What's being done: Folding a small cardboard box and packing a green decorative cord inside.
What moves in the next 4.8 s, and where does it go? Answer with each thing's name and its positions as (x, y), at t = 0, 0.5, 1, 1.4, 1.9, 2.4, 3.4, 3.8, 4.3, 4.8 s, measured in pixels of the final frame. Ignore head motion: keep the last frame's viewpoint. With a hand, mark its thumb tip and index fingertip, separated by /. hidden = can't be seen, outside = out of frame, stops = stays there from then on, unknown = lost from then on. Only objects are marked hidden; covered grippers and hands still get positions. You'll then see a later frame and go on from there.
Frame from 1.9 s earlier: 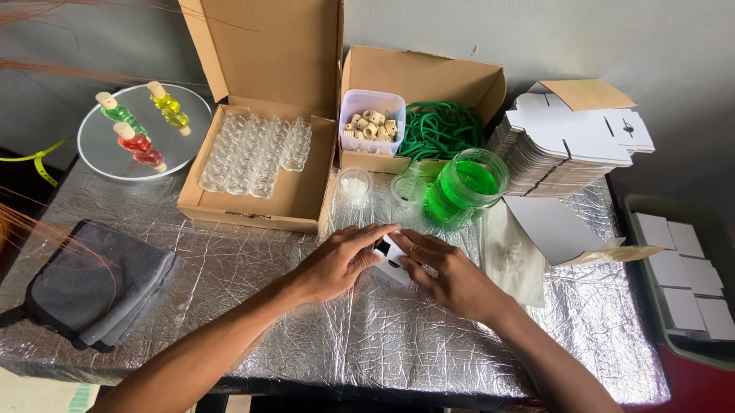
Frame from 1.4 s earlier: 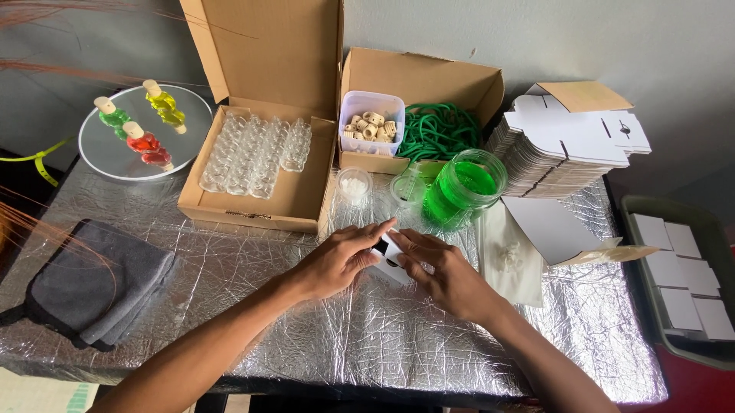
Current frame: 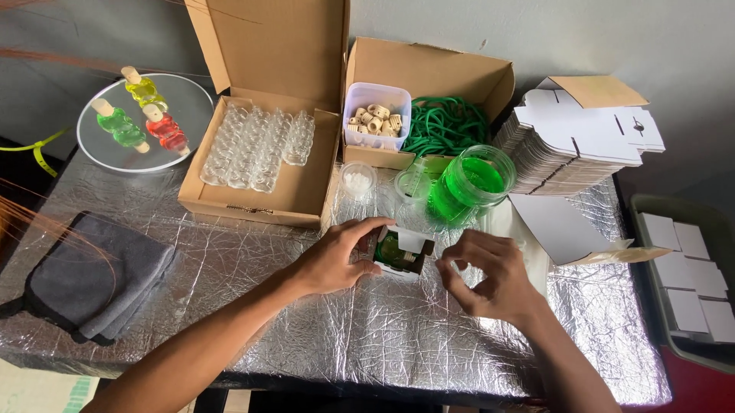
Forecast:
left hand: (392, 272)/(400, 217) (394, 270)/(396, 219) (392, 278)/(390, 229) (390, 277)/(387, 230) (391, 278)/(390, 229) (391, 278)/(390, 227) (395, 278)/(393, 224) (395, 273)/(396, 229) (392, 268)/(397, 220) (391, 268)/(396, 220)
right hand: (437, 267)/(439, 271) (419, 276)/(415, 272) (417, 268)/(414, 264) (414, 267)/(418, 269) (416, 268)/(418, 268) (399, 274)/(394, 268) (399, 274)/(400, 275) (433, 237)/(428, 226) (407, 265)/(402, 254) (404, 267)/(399, 259)

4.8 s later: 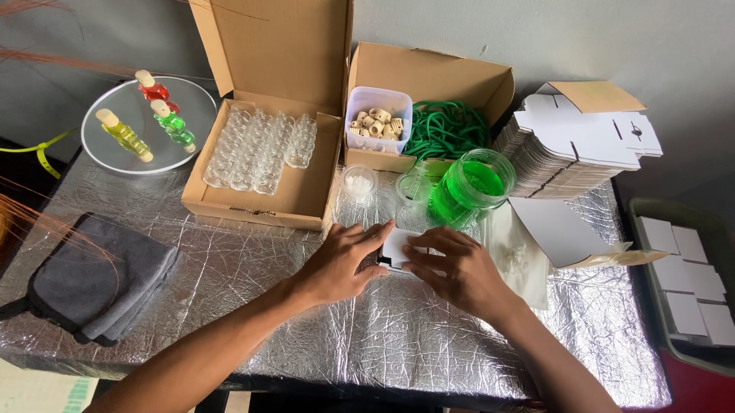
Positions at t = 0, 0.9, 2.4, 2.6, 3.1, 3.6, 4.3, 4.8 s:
small white cardboard box: (396, 251) (398, 254) (403, 251) (402, 254) (402, 267) (402, 253) (405, 250) (404, 259)
left hand: (392, 269)/(396, 222) (395, 272)/(405, 235) (392, 275)/(389, 231) (384, 268)/(384, 225) (391, 302)/(390, 226) (393, 284)/(383, 213) (390, 263)/(385, 217) (395, 274)/(388, 243)
right hand: (404, 268)/(399, 261) (419, 279)/(408, 269) (423, 286)/(406, 253) (435, 287)/(408, 253) (408, 304)/(404, 245) (408, 291)/(405, 233) (405, 270)/(399, 231) (397, 273)/(402, 246)

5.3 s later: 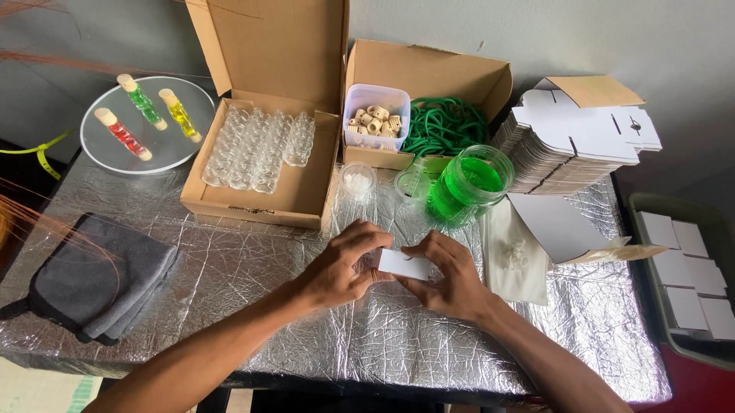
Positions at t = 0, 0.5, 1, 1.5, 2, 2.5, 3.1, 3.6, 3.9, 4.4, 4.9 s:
left hand: (389, 275)/(394, 246) (393, 262)/(390, 236) (389, 269)/(386, 244) (388, 272)/(385, 269) (384, 269)/(382, 274) (389, 266)/(382, 234) (397, 270)/(389, 230) (387, 292)/(386, 239) (383, 291)/(384, 239) (383, 298)/(380, 242) (383, 294)/(381, 234)
right hand: (398, 277)/(404, 254) (400, 269)/(408, 242) (403, 274)/(406, 251) (400, 293)/(402, 262) (403, 283)/(407, 269) (399, 278)/(404, 268) (402, 301)/(397, 253) (393, 295)/(395, 240) (397, 302)/(397, 236) (397, 303)/(397, 246) (398, 297)/(401, 241)

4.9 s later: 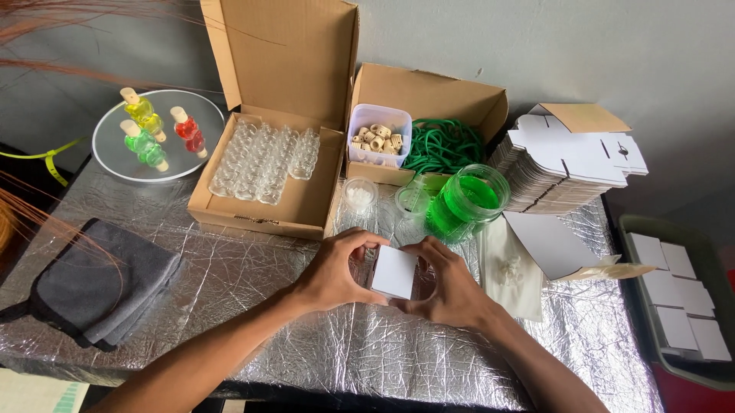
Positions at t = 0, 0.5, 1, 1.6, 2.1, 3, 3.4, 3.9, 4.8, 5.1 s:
small white cardboard box: (394, 273) (401, 265) (401, 274) (399, 273) (399, 291) (401, 283) (395, 277) (402, 296) (484, 287) (720, 230)
left hand: (384, 304)/(383, 246) (367, 258)/(374, 219) (372, 275)/(383, 249) (381, 299)/(389, 229) (382, 315)/(401, 243) (386, 310)/(400, 239) (388, 315)/(392, 232) (382, 294)/(409, 243) (400, 283)/(425, 252) (405, 278)/(426, 254)
right hand: (399, 307)/(402, 252) (408, 312)/(411, 235) (420, 300)/(426, 276) (402, 309)/(412, 253) (406, 327)/(394, 267) (405, 317)/(403, 259) (395, 323)/(400, 242) (422, 323)/(392, 260) (499, 326)/(481, 265) (722, 266)/outside

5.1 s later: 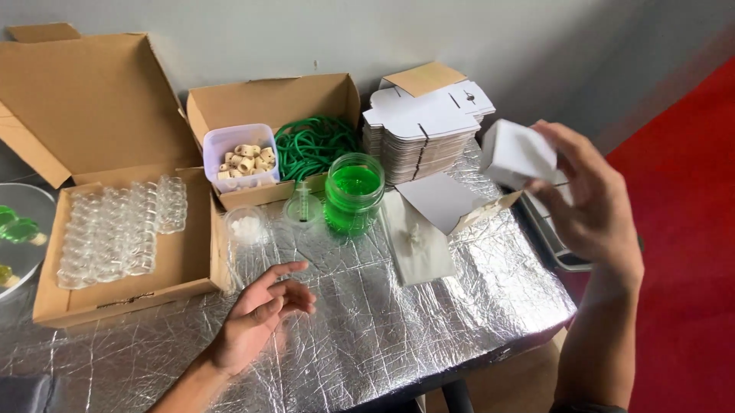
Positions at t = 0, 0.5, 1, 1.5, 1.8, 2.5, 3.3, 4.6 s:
small white cardboard box: (519, 156) (573, 159) (561, 165) (559, 167) (549, 169) stops
left hand: (283, 304)/(309, 266) (289, 306)/(313, 270) (289, 310)/(314, 273) (289, 312)/(315, 276) (289, 312)/(315, 276) (294, 316)/(315, 285) (209, 261)/(203, 257) (242, 282)/(239, 258)
right hand: (530, 187)/(541, 127) (570, 156)/(579, 161) (553, 173)/(568, 166) (555, 177)/(567, 163) (575, 143)/(584, 153) (460, 155)/(464, 117) (223, 270)/(216, 257) (234, 268)/(241, 262)

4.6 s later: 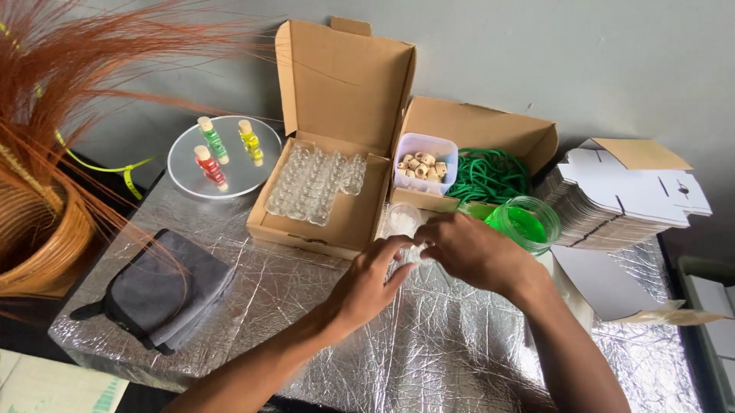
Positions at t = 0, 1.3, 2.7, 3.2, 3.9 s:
small clear glass bottle: (411, 251) (435, 292) (437, 285) (443, 285) (455, 286)
clear plastic syringe: hidden (467, 214) (482, 209) (575, 199) (550, 210)
left hand: (407, 269)/(413, 248) (432, 302)/(435, 278) (428, 295)/(434, 281) (490, 270)/(491, 257) (552, 204)/(548, 187)
right hand: (419, 255)/(422, 252) (467, 212)/(471, 200) (486, 198)/(493, 191) (578, 197)/(585, 184) (560, 195)/(553, 190)

